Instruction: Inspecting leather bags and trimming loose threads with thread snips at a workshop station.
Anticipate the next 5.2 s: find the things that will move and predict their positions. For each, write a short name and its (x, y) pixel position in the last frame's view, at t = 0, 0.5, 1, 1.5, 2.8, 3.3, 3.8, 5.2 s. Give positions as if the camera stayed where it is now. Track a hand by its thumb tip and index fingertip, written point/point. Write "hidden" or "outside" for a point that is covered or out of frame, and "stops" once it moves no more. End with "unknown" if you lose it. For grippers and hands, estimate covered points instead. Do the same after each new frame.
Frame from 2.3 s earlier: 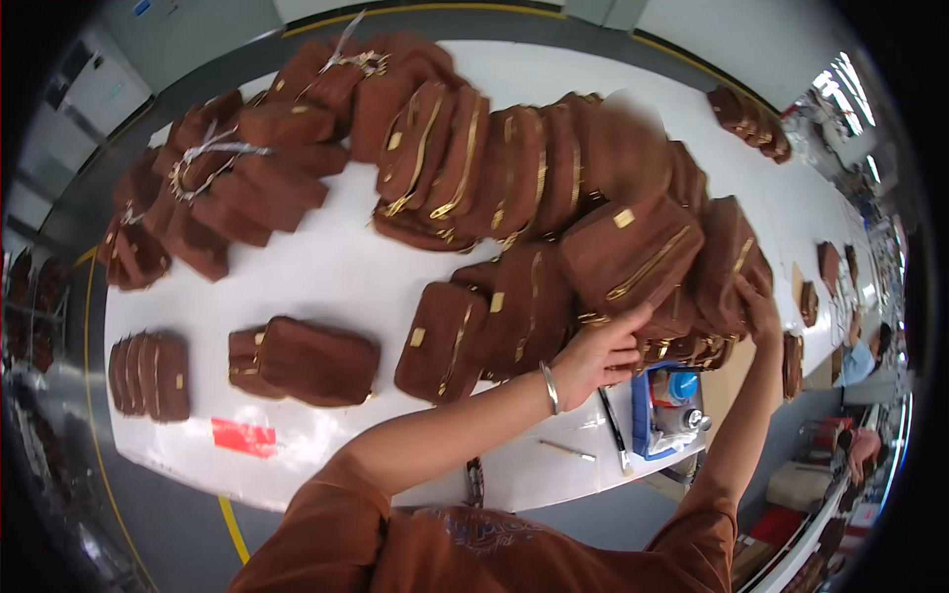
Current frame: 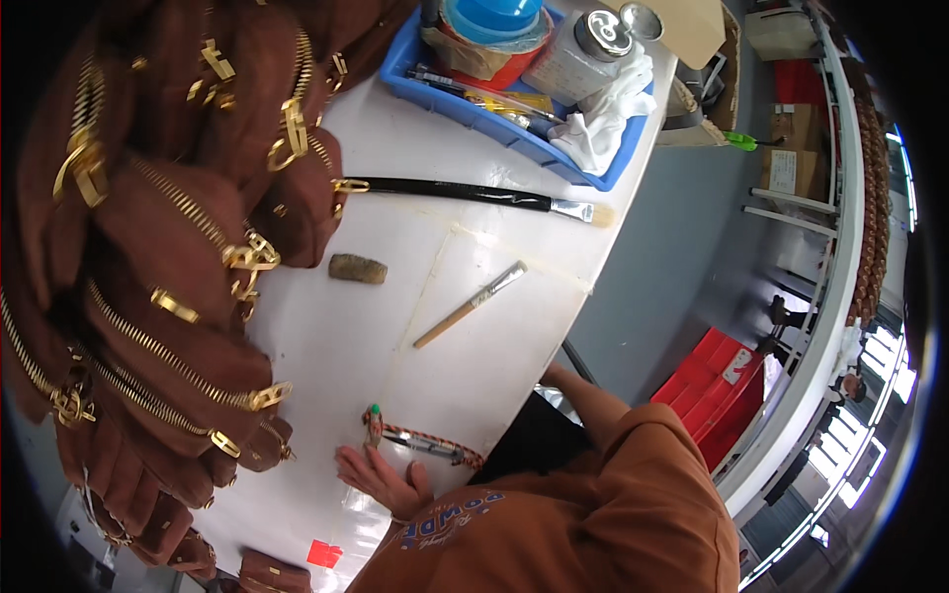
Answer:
brown leather zip bag: (137, 472) (137, 472) (137, 472) (137, 472) (229, 588) (387, 530) (374, 509) (405, 531)
metal thread snips on braided cord: (426, 443) (426, 443) (426, 443) (426, 443) (369, 425) (367, 366) stops
left hand: (414, 462)/(362, 445) (395, 476)/(344, 466) (394, 458)/(337, 455) (282, 487)/(248, 482) outside (415, 574)/(395, 559) (436, 530)/(429, 522) (412, 560)/(410, 566)
right hand: (522, 375)/(532, 366) (496, 366)/(501, 359) (474, 337)/(472, 329) (473, 301)/(467, 295) (397, 422)/(381, 417) (435, 517)/(398, 512) (408, 497)/(369, 479) (385, 559)/(364, 592)

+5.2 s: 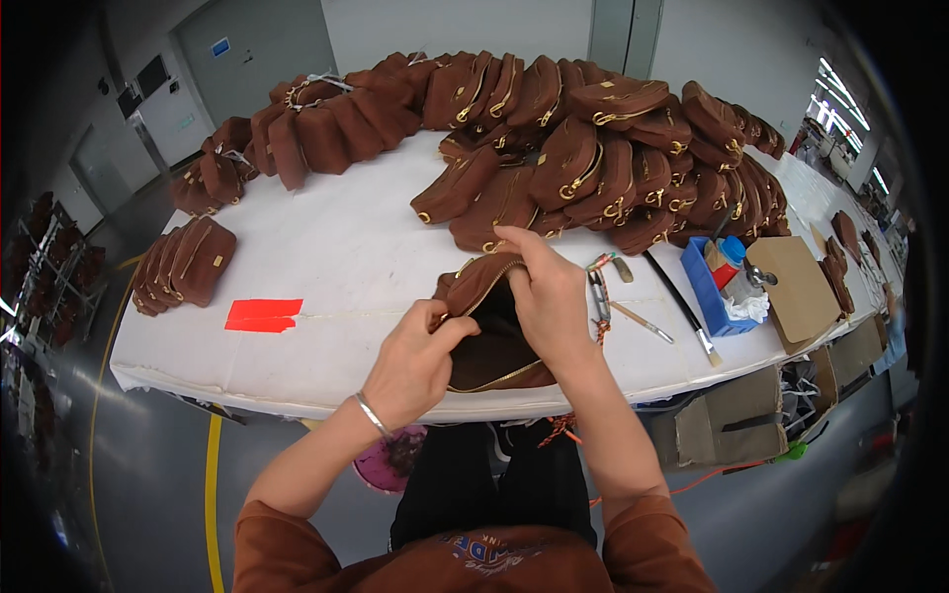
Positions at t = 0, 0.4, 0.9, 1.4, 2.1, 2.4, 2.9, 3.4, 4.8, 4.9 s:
brown leather zip bag: (494, 326) (487, 321) (482, 324) (475, 326) (493, 346) (485, 349) (470, 344) (456, 345) (492, 354) (492, 354)
left hand: (434, 349)/(469, 317) (424, 356)/(430, 296) (442, 363)/(433, 305) (433, 371)/(422, 308) (444, 375)/(434, 322) (417, 370)/(425, 358) (421, 352)/(410, 375) (432, 328)/(404, 298) (456, 358)/(475, 325) (456, 358)/(474, 325)
right hand: (522, 265)/(511, 226) (444, 351)/(439, 339) (455, 349)/(451, 335) (450, 364)/(449, 353) (652, 375)/(652, 370) (632, 345)/(634, 341) (481, 359)/(471, 333) (468, 350)/(466, 338) (475, 356)/(475, 352) (475, 356)/(474, 353)

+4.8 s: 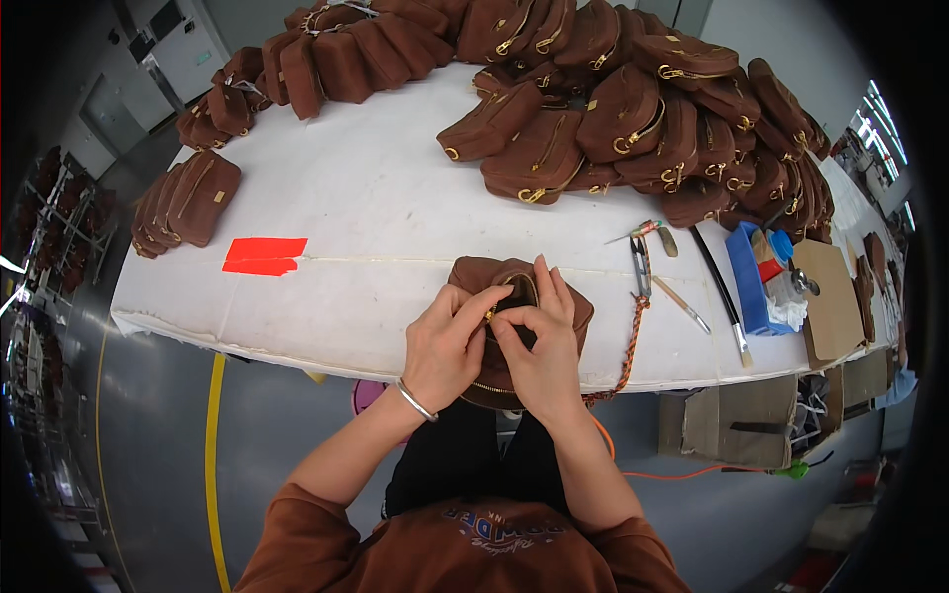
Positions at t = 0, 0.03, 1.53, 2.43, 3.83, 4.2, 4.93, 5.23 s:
brown leather zip bag: (519, 323) (519, 324) (434, 245) (518, 321) (511, 346) (502, 357) (522, 359) (529, 366)
left hand: (477, 324)/(504, 289) (477, 324)/(504, 289) (446, 322)/(463, 268) (483, 324)/(464, 379) (464, 360)/(493, 350) (434, 325)/(459, 324) (494, 344)/(504, 339) (495, 332)/(506, 336)
right hand: (500, 324)/(500, 320) (500, 324)/(499, 321) (548, 337)/(561, 279) (579, 349)/(610, 300) (563, 355)/(569, 295) (552, 385)/(572, 314) (506, 342)/(530, 351) (610, 270)/(612, 293)

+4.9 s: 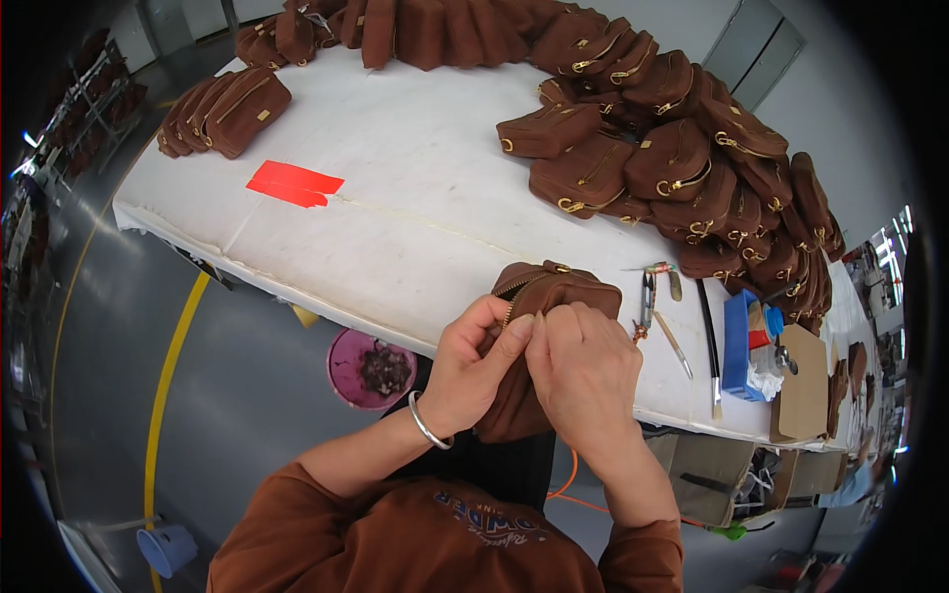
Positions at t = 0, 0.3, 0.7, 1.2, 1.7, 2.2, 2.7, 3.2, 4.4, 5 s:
brown leather zip bag: (543, 344) (546, 352) (537, 352) (525, 337) (504, 321) (507, 324) (509, 325) (506, 328) (505, 327) (489, 318)
metal thread snips on braided cord: (648, 299) (648, 299) (648, 299) (648, 299) (650, 288) (655, 293) (604, 293) (571, 319) (534, 302) (521, 273)
left hand: (522, 323)/(530, 322) (525, 312)/(531, 320) (512, 309)/(522, 313) (471, 270)/(489, 279) (441, 263)/(469, 260) (475, 302)/(478, 274) (478, 301)/(485, 282) (473, 297)/(487, 290) (468, 290)/(488, 294) (447, 273)/(455, 276)
right hand: (531, 325)/(553, 338) (639, 287)/(635, 307) (543, 305)/(550, 285) (484, 303)/(487, 304) (647, 299)/(648, 299) (657, 309)/(661, 296) (613, 316)/(607, 268) (573, 312)/(555, 269) (521, 323)/(497, 286) (501, 276)/(491, 247)

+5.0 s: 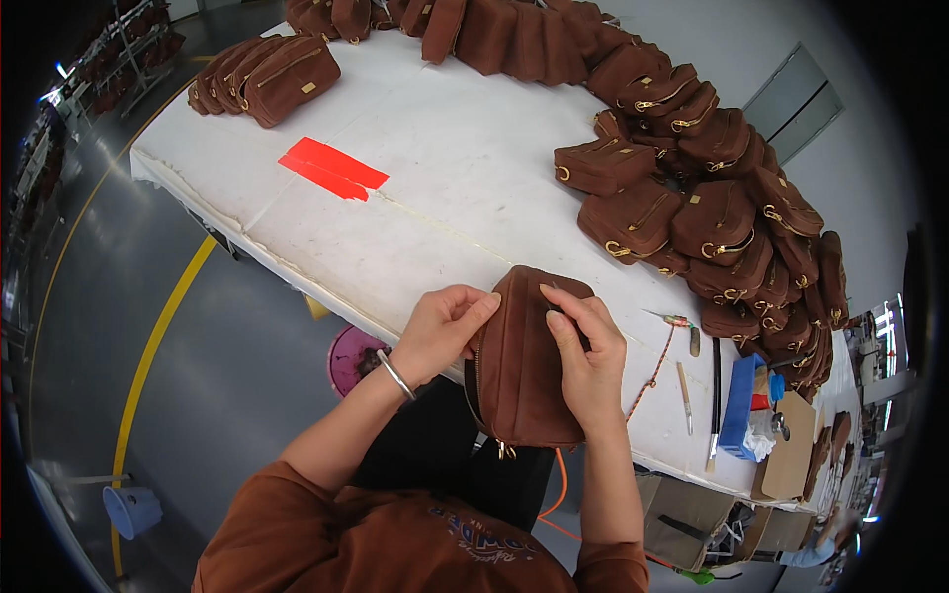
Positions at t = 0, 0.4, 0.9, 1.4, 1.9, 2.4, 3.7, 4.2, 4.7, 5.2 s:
brown leather zip bag: (531, 357) (524, 355) (526, 351) (526, 353) (525, 359) (534, 357) (542, 354) (543, 357) (547, 360) (551, 362)
metal thread snips on braided cord: (568, 314) (550, 297) (520, 288) (512, 284) (534, 322) (558, 365) (575, 389) (584, 414) (575, 410) (588, 403)
left hand: (489, 299)/(494, 303) (502, 287)/(498, 279) (496, 278)/(490, 277) (495, 276)/(488, 276) (494, 281)/(490, 275) (418, 306)/(411, 306) (510, 356)/(534, 358) (521, 367)/(543, 354) (527, 372)/(544, 367) (533, 368)/(549, 366)
right hand: (551, 317)/(548, 286) (542, 305)/(544, 276) (530, 302)/(532, 285) (533, 302)/(529, 291) (534, 307)/(532, 301) (544, 371)/(543, 354) (565, 392)/(568, 368) (562, 401)/(576, 369) (552, 404)/(551, 376) (566, 395)/(567, 368)

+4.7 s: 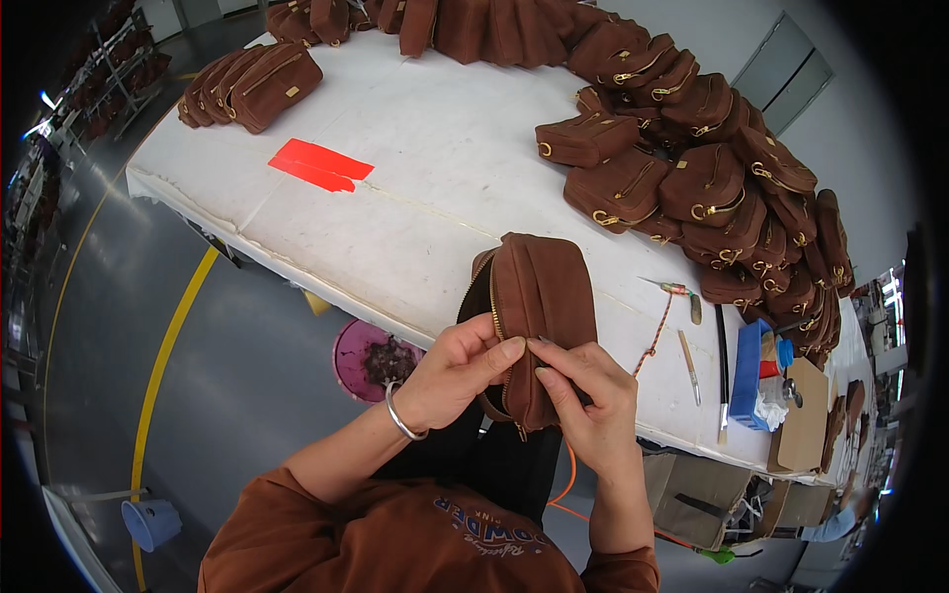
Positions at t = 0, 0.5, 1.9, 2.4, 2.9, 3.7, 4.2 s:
brown leather zip bag: (537, 329) (541, 332) (530, 329) (530, 329) (530, 329) (557, 312) (559, 313)
metal thread snips on braided cord: (560, 371) (576, 366) (461, 434) (468, 470) (618, 434) (577, 416) (579, 415)
left hand: (514, 340)/(533, 335) (521, 336)/(539, 335) (333, 291)/(329, 280) (404, 340)/(424, 319) (467, 379)/(473, 367) (548, 343)/(544, 327) (555, 349)/(554, 322)
right hand: (543, 372)/(539, 341) (557, 361)/(555, 333) (454, 455)/(425, 423) (447, 466)/(459, 457) (598, 414)/(590, 407) (561, 412)/(582, 378) (564, 411)/(580, 381)

